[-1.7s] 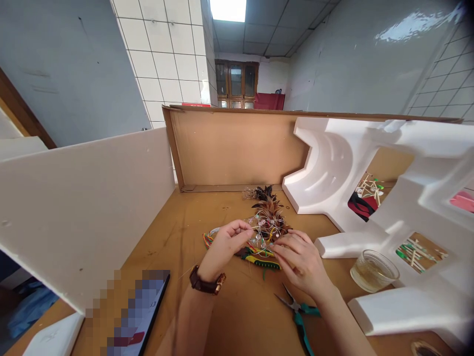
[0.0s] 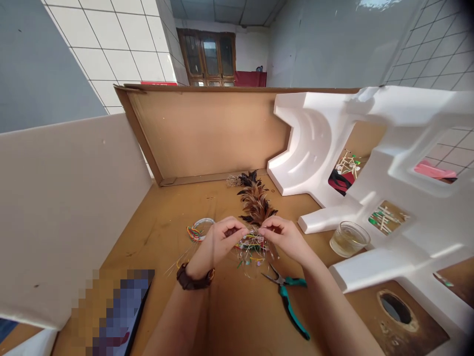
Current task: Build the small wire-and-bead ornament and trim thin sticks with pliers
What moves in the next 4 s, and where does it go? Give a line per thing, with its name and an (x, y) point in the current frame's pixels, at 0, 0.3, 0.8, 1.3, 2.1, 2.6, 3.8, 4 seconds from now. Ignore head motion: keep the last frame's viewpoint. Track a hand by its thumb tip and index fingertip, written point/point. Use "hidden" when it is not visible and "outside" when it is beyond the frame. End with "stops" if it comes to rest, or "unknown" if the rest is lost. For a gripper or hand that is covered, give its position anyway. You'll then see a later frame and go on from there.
wire-and-bead ornament: (253, 246) (249, 238) (235, 237) (230, 231) (248, 234) (246, 236) (254, 232) (255, 233)
left hand: (248, 231)/(248, 236) (238, 222)/(238, 227) (224, 218)/(227, 221) (217, 214)/(221, 216) (239, 220)/(239, 223) (245, 223)/(247, 228) (249, 228)/(257, 225) (252, 226)/(256, 225)
right hand: (261, 230)/(261, 234) (265, 222)/(260, 217) unknown

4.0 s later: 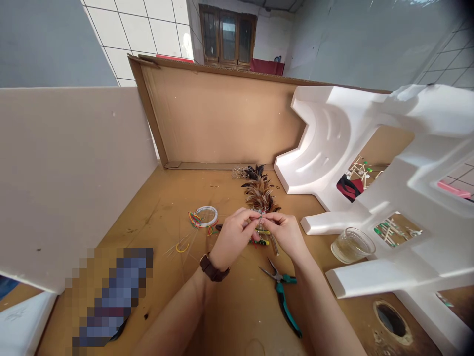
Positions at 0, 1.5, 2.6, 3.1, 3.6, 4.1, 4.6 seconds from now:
wire-and-bead ornament: (261, 227) (260, 238) (261, 242) (263, 248) (266, 252) (261, 250) (261, 251)
left hand: (259, 220)/(263, 220) (259, 221)/(259, 220) (258, 221)/(259, 221) (261, 224)/(266, 227) (265, 231)/(272, 235) (261, 227)/(267, 224) (261, 230)/(265, 237)
right hand: (262, 219)/(258, 220) (265, 227)/(259, 226) (268, 218)/(265, 215) (267, 223)/(264, 221) (270, 232)/(268, 228) stops

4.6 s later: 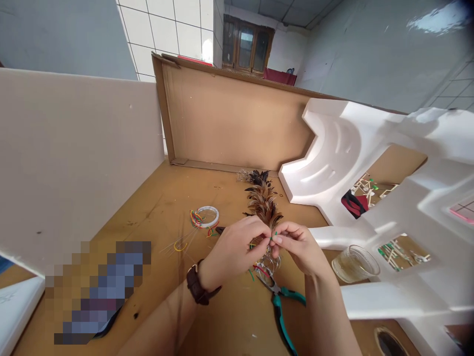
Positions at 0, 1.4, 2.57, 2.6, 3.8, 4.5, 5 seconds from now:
wire-and-bead ornament: (265, 261) (262, 266) (271, 273) (271, 273) (263, 258) (264, 262) (262, 264)
left hand: (268, 238)/(271, 246) (268, 236)/(269, 238) (275, 244)/(274, 247) (275, 244)/(274, 247) (260, 228)/(264, 232) (269, 239)/(270, 242) (266, 241)/(270, 242)
right hand: (275, 238)/(275, 239) (277, 239)/(276, 242) (280, 239)/(286, 239) (280, 239)/(286, 239) (277, 239)/(277, 237) (269, 244)/(265, 239) (274, 244)/(273, 241)

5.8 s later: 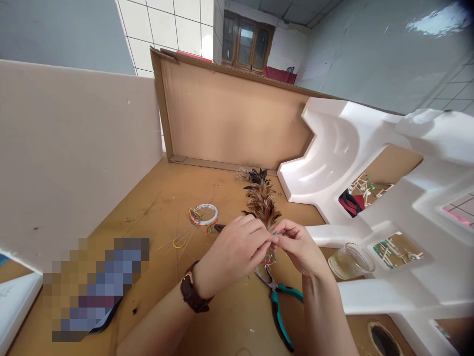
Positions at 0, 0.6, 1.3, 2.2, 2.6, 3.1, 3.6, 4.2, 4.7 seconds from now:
wire-and-bead ornament: (267, 255) (263, 255) (257, 266) (262, 254) (275, 245) (273, 226) (281, 265) (267, 255) (194, 175)
left hand: (268, 241)/(269, 248) (266, 244)/(271, 234) (264, 234)/(271, 234) (257, 229)/(262, 232) (268, 238)/(266, 233) (258, 229)/(260, 224) (273, 250)/(271, 244) (268, 240)/(263, 245) (170, 180)/(174, 183)
right hand: (272, 238)/(274, 237) (273, 239)/(279, 237) (274, 235)/(273, 238) (279, 244)/(284, 247) (281, 234)/(285, 235) (282, 257)/(277, 254) (290, 241)/(286, 230) (267, 236)/(269, 236) (284, 214)/(281, 213)

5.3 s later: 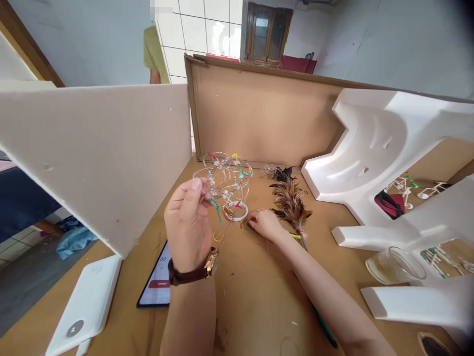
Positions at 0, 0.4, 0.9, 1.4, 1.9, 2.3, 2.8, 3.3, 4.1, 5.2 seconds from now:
wire-and-bead ornament: (224, 181) (233, 179) (237, 181) (237, 181) (227, 176) (229, 177) (228, 177) (229, 178) (229, 177) (216, 172)
left hand: (198, 183)/(205, 183) (204, 176)/(210, 185) (211, 177)/(214, 187) (211, 176)/(214, 187) (199, 176)/(203, 186) (201, 176)/(205, 186) (200, 176)/(204, 186) (201, 176)/(204, 186) (199, 175)/(204, 186) (183, 175)/(190, 186)

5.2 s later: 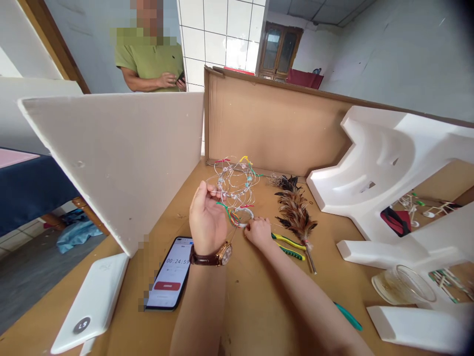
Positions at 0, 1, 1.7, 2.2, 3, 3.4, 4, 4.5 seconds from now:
wire-and-bead ornament: (236, 180) (249, 184) (275, 215) (301, 229) (318, 228) (316, 229) (316, 233) (313, 253)
short yellow wire piece: hidden (266, 223) (288, 235) (310, 234) (315, 244) stops
left hand: (205, 181)/(211, 192) (220, 183)/(226, 192) (273, 203)/(274, 205) (299, 221)/(299, 225) (311, 236)/(319, 231) (314, 237)/(319, 238) (310, 237)/(311, 243) (312, 236)/(312, 239)
right hand: (248, 228)/(249, 228) (274, 217)/(270, 221) (292, 227)/(294, 227) (316, 233)/(312, 226) (319, 237)/(315, 236) (321, 241)/(316, 240) (320, 243)/(314, 238) (323, 244)/(315, 243)

